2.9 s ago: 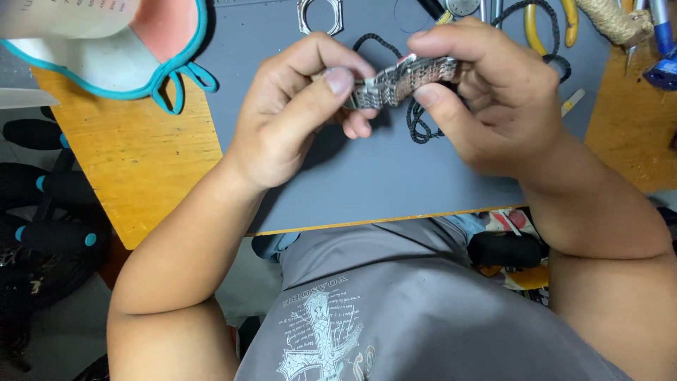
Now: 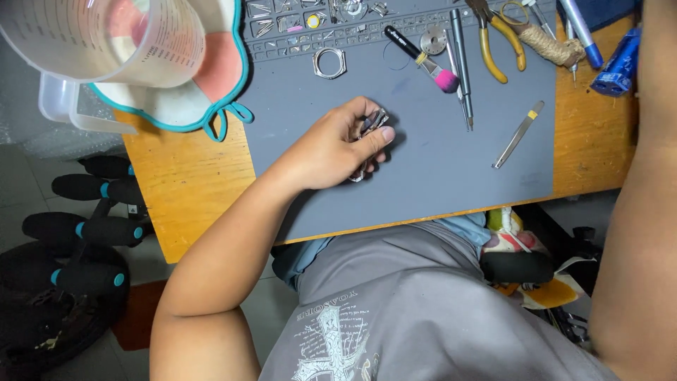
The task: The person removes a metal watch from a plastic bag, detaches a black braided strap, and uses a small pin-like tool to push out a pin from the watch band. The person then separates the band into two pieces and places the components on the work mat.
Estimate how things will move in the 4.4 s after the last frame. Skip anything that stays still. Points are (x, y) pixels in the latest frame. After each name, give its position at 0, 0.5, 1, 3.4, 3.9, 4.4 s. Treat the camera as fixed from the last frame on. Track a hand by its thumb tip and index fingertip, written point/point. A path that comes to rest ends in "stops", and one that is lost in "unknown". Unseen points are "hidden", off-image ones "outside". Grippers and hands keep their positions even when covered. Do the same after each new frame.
metal wristwatch with link band: (370, 132) (348, 106) (375, 94) (387, 119) (383, 128) (378, 135)
left hand: (390, 133)/(382, 134) (372, 100)/(359, 95) (382, 109)/(373, 95) (379, 114)/(380, 102) (375, 123)/(379, 106) (369, 127)/(374, 116)

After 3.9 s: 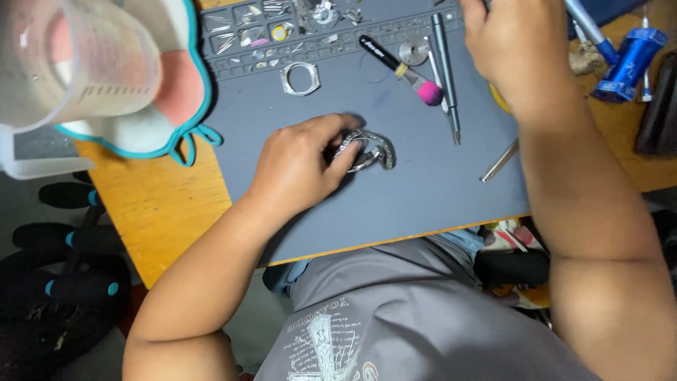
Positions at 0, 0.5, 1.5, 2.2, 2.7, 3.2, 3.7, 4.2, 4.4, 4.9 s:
metal wristwatch with link band: (363, 151) (357, 159) (362, 141) (360, 143) (362, 131) stops
small pin pusher bit: hidden hidden hidden hidden (385, 109) (370, 112) (366, 115) stops
left hand: (354, 146)/(358, 127) (347, 152)/(353, 138) (349, 135)/(349, 129) (356, 135)/(358, 121) (357, 123)/(361, 114) stops

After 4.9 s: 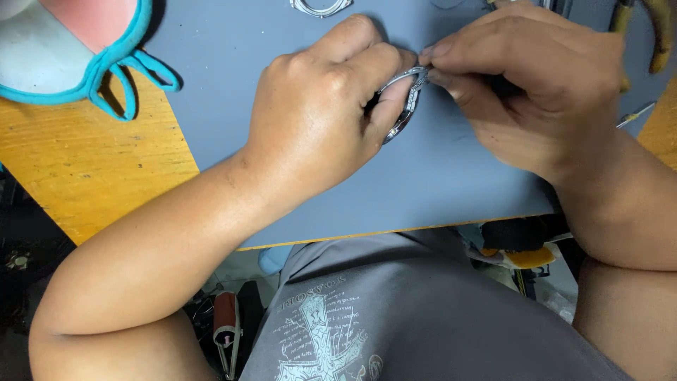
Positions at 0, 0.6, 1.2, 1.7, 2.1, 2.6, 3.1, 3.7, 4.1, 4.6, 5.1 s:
metal wristwatch with link band: (408, 93) (414, 92) (415, 92) (415, 93) (417, 93) (416, 94) (420, 95) (420, 96) (422, 101) stops
small pin pusher bit: (427, 67) (438, 61) (436, 64) (436, 64) (438, 64) (438, 66) (439, 70) (442, 75) (446, 78) (445, 72) (439, 73)
left hand: (405, 78)/(402, 67) (409, 80)/(407, 67) (410, 79)/(397, 75) (411, 81)/(394, 77) (412, 83)/(398, 76) (410, 81)/(397, 75) (419, 77)/(411, 69) stops
right hand: (431, 52)/(438, 61) (451, 46)/(451, 49) (447, 52)/(447, 52) (449, 55)/(446, 54) (455, 51)/(451, 54) (455, 48)/(447, 59) (445, 74)/(446, 69) (446, 77)/(452, 73) (443, 87)/(452, 74) (449, 78)/(444, 62) (456, 63)/(445, 66)

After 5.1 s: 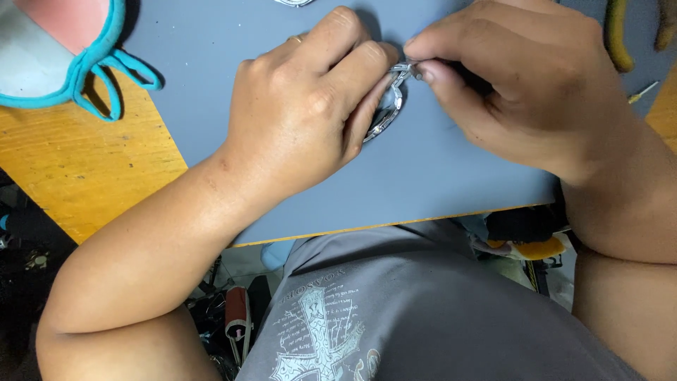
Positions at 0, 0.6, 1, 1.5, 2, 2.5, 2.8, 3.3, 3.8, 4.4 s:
metal wristwatch with link band: (394, 95) (391, 93) (393, 96) (395, 90) (392, 90) (395, 92) (399, 91) (399, 91) (391, 103) (389, 136)
small pin pusher bit: (415, 61) (416, 58) (408, 72) (436, 33) (420, 61) hidden hidden hidden hidden hidden
left hand: (390, 65)/(386, 60) (385, 66)/(386, 52) (394, 63)/(378, 64) (389, 60)/(386, 57) (391, 62)/(385, 55) (387, 69)/(372, 62) (384, 72)/(370, 66) (384, 67)/(377, 64) (374, 89)/(363, 75) (380, 84)/(368, 48)
right hand: (432, 50)/(420, 54) (432, 48)/(425, 54) (416, 59)/(411, 63) (431, 40)/(438, 38) (428, 45)/(420, 47) (429, 41)/(427, 49) (437, 46)/(432, 45) (437, 65)/(430, 59) (420, 49)/(431, 46) (430, 52)/(433, 42)

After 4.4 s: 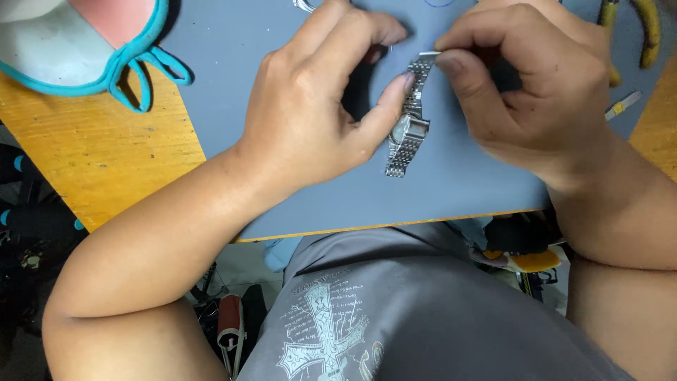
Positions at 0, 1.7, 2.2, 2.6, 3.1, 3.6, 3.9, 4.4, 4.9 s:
metal wristwatch with link band: (408, 125) (403, 110) (405, 117) (421, 125) (444, 137) (442, 116) (451, 89) (456, 53) (454, 52)
small pin pusher bit: hidden hidden hidden hidden (447, 105) (461, 87) (483, 54) (429, 96) (417, 95)
thin watch band pin: (390, 49) (389, 31) stops
left hand: (403, 77)/(396, 43) (385, 173)/(397, 150) (380, 172)/(405, 141) (391, 167)/(421, 100) (427, 150)/(429, 144) (429, 137)/(411, 124) (423, 95)/(410, 93) (412, 89)/(390, 87) (412, 87)/(392, 90)

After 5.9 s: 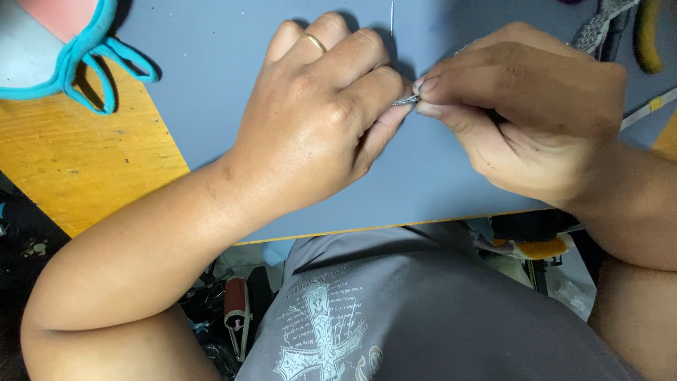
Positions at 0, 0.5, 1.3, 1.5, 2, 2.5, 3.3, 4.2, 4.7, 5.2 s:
metal wristwatch with link band: (592, 32) (591, 32) (590, 35) (591, 30) (589, 30) (589, 27) (467, 55) (467, 55) (502, 32) (577, 34)
small pin pusher bit: (419, 98) (418, 97) (416, 100) (415, 98) (414, 97) (418, 99) (437, 94) (428, 92) (434, 95) (455, 109)
short metal band piece: hidden hidden hidden hidden hidden hidden (404, 83) (403, 97) (385, 138) (378, 141)
left hand: (417, 95)/(383, 97) (418, 97)/(383, 98) (419, 97)/(384, 99) (421, 96)/(388, 98) (415, 95)/(402, 90) (415, 90)/(401, 88) (399, 96)/(369, 94) (418, 95)/(408, 74) (396, 78)/(408, 50) (353, 95)/(394, 43)
right hand: (424, 86)/(429, 96) (422, 85)/(428, 94) (423, 86)/(425, 98) (421, 89)/(425, 94) (416, 93)/(423, 100) (413, 101)/(427, 98) (455, 79)/(447, 84) (446, 80)/(446, 95) (452, 85)/(443, 75) unknown

